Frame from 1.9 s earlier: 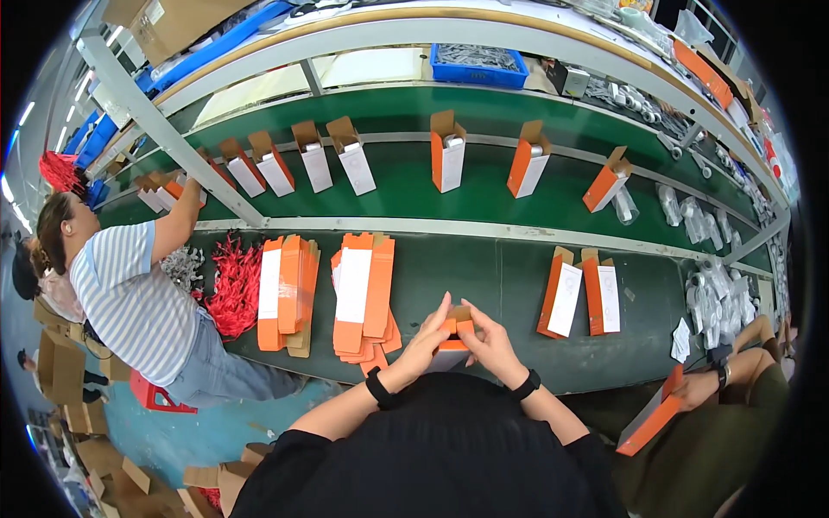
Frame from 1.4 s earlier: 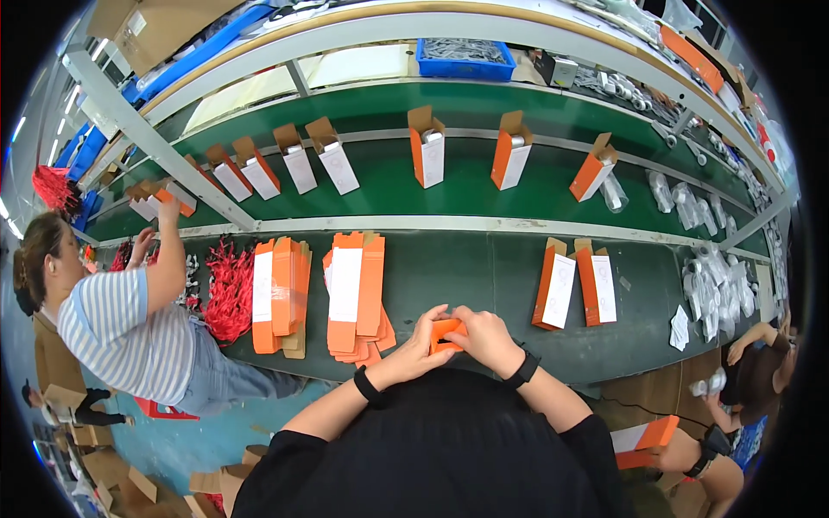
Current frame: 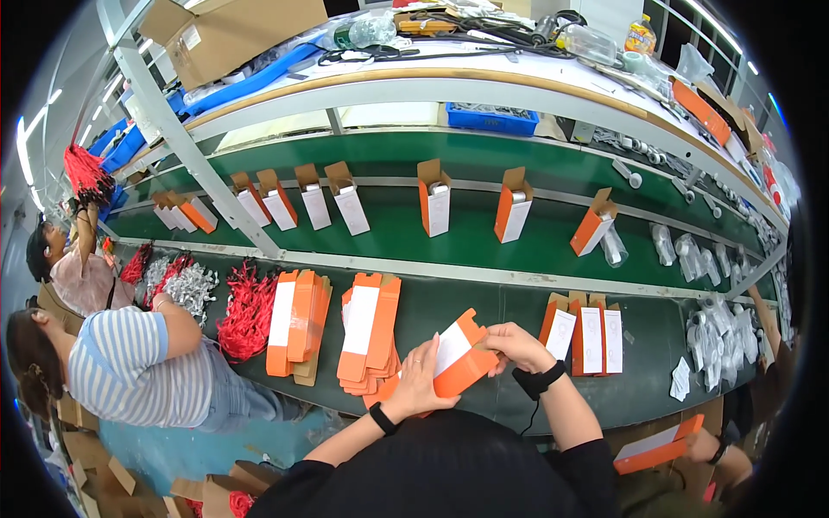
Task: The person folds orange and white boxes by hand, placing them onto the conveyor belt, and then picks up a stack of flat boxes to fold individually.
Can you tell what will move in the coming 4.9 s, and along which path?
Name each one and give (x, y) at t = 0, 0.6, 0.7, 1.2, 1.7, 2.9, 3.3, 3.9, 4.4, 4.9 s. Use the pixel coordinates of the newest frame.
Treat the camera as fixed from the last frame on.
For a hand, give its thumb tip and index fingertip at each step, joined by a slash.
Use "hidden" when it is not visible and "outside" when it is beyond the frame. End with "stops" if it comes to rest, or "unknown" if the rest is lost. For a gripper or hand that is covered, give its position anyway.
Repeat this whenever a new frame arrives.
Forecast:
orange and white box: (447, 359) (463, 350) (474, 352) (478, 374) (488, 379) (487, 359) (516, 347) (558, 327) stops
orange and white box: hidden hidden hidden hidden hidden hidden hidden hidden (448, 349) (467, 364)
left hand: (453, 399)/(437, 340) (468, 365)/(467, 328) (477, 369)/(470, 332) (471, 367)/(475, 341) (482, 358)/(479, 326) (507, 399)/(518, 372) (399, 341)/(357, 312) (396, 348)/(357, 315) (437, 398)/(422, 342) (464, 389)/(470, 341)
right hand: (484, 343)/(477, 349) (517, 337)/(514, 322) (520, 334)/(521, 314) (495, 361)/(495, 322) (499, 364)/(492, 347) (523, 353)/(504, 348) (557, 341)/(565, 328) (477, 332)/(475, 322) (489, 327)/(481, 328) (511, 356)/(505, 354)

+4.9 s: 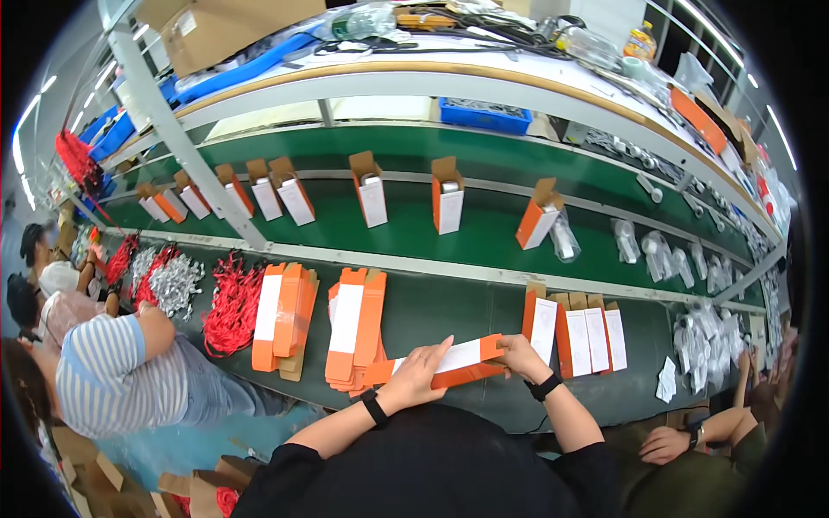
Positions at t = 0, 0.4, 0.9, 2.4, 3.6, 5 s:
orange and white box: (447, 363) (483, 344) (467, 370) (526, 333) (585, 336) (585, 336)
orange and white box: hidden hidden hidden (362, 318) (456, 363) (488, 371)
left hand: (444, 387)/(450, 340) (473, 368)/(459, 332) (462, 352)/(466, 327) (404, 340)/(370, 304) (464, 398)/(476, 341) (480, 357)/(482, 336)
right hand: (492, 356)/(486, 353) (494, 335)/(501, 313) (486, 357)/(488, 324) (530, 342)/(544, 326) (492, 368)/(492, 365) (501, 362)/(504, 329)

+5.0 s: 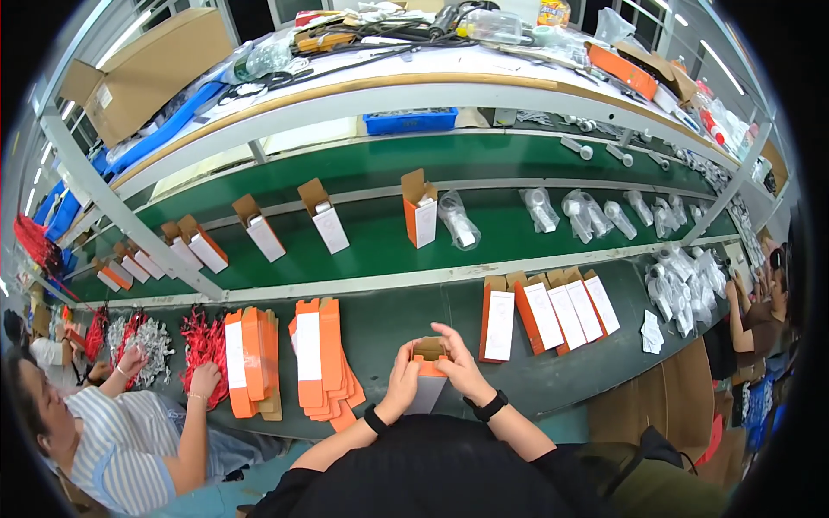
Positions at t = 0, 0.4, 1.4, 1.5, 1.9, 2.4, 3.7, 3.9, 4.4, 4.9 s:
orange and white box: (426, 373) (432, 377) (443, 371) (446, 370) (449, 367) (504, 325) stops
orange and white box: hidden hidden hidden hidden hidden (330, 343) (442, 376) (447, 370) (426, 338) (428, 377)
left hand: (417, 360)/(417, 339) (419, 370)/(419, 342) (446, 376)/(430, 339) (453, 383)/(436, 343) (467, 410)/(468, 365) (360, 358)/(309, 337) (449, 409)/(446, 350) (453, 410)/(454, 347) (436, 364)/(423, 328) (424, 356)/(421, 333)
right hand: (438, 361)/(433, 327) (450, 352)/(450, 333) (448, 360)/(442, 356) (450, 360)/(449, 353) (462, 355)/(453, 343) (512, 332)/(523, 307) (474, 378)/(465, 375) (482, 378)/(471, 375) (456, 342)/(459, 327) (448, 358)/(440, 337)

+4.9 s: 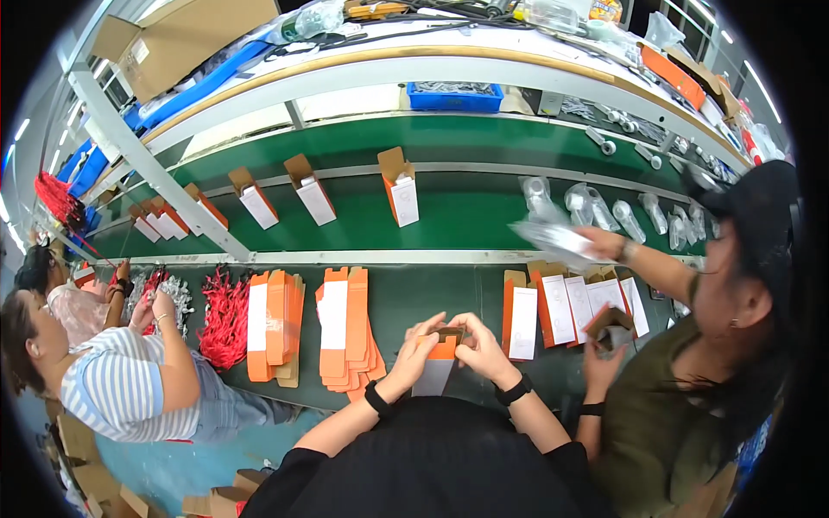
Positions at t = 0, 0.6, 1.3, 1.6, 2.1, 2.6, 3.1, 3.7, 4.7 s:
orange and white box: (437, 361) (432, 362) (423, 365) (426, 359) (436, 367) (428, 372) (434, 370) (444, 370) (502, 315)
left hand: (435, 338)/(436, 315) (425, 331)/(428, 330) (424, 334)/(440, 326) (418, 330)/(421, 315) (424, 347)/(433, 337) (416, 366)/(431, 344) (420, 360)/(423, 321) (445, 391)/(444, 345) (399, 387)/(383, 331)
right hand: (459, 344)/(454, 321) (441, 350)/(441, 325) (419, 352)/(433, 341) (424, 359)/(435, 352) (434, 369)/(454, 367) (440, 367)/(447, 361) (447, 356)/(438, 342) (445, 361)/(457, 356) (444, 310)/(440, 303)

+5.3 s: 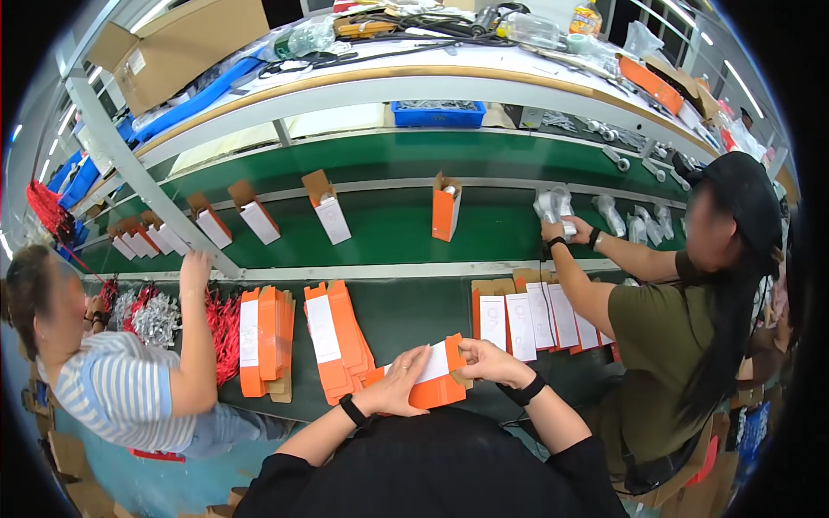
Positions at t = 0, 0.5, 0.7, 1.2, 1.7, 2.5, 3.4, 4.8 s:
orange and white box: (421, 374) (439, 376) (447, 343) (449, 366) (454, 378) (423, 370) (402, 384) (455, 325)
left hand: (428, 413)/(426, 346) (434, 397)/(442, 345) (450, 359)/(431, 316) (425, 349)/(427, 326) (397, 358)/(403, 339) (405, 368)/(409, 347) (405, 381)/(405, 344) (355, 355)/(306, 328)
right hand: (456, 371)/(441, 353) (468, 369)/(463, 355) (474, 331)/(478, 307) (450, 352)/(446, 346) (417, 355)/(428, 361) (436, 364)/(435, 331) (419, 373)/(409, 362) (452, 333)/(460, 308)

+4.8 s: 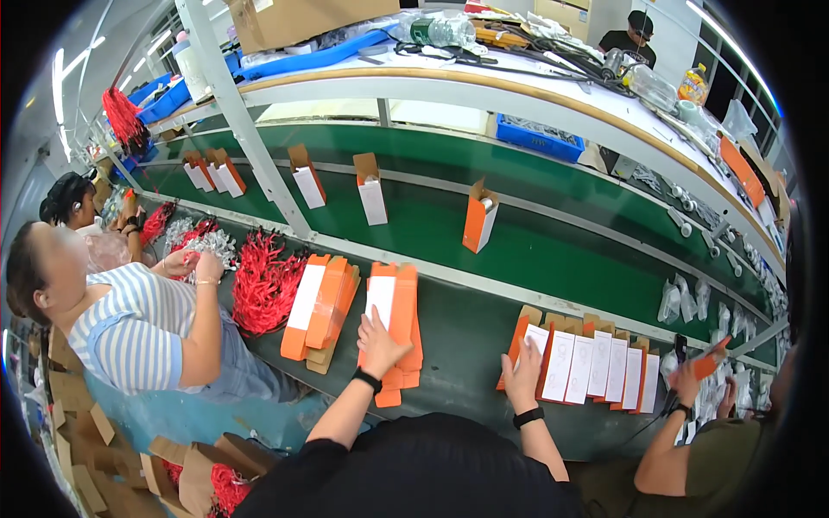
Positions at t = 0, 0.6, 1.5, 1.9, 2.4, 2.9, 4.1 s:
orange and white box: (528, 352) (566, 351) stops
orange and white box: (387, 311) (484, 374) (486, 378) (473, 388) (476, 396) (484, 402) (519, 342)
left hand: (413, 350)/(374, 311) (471, 409)/(480, 349) (475, 371)/(483, 351) (466, 377)/(468, 345) (468, 392)/(479, 355) (477, 422)/(494, 384) (465, 402)/(459, 343)
right hand: (513, 358)/(529, 336) (516, 377)/(511, 383) (497, 375)/(502, 342) (489, 382)/(482, 363) (485, 390)/(479, 375) (494, 384)/(494, 385) (498, 364)/(493, 359)

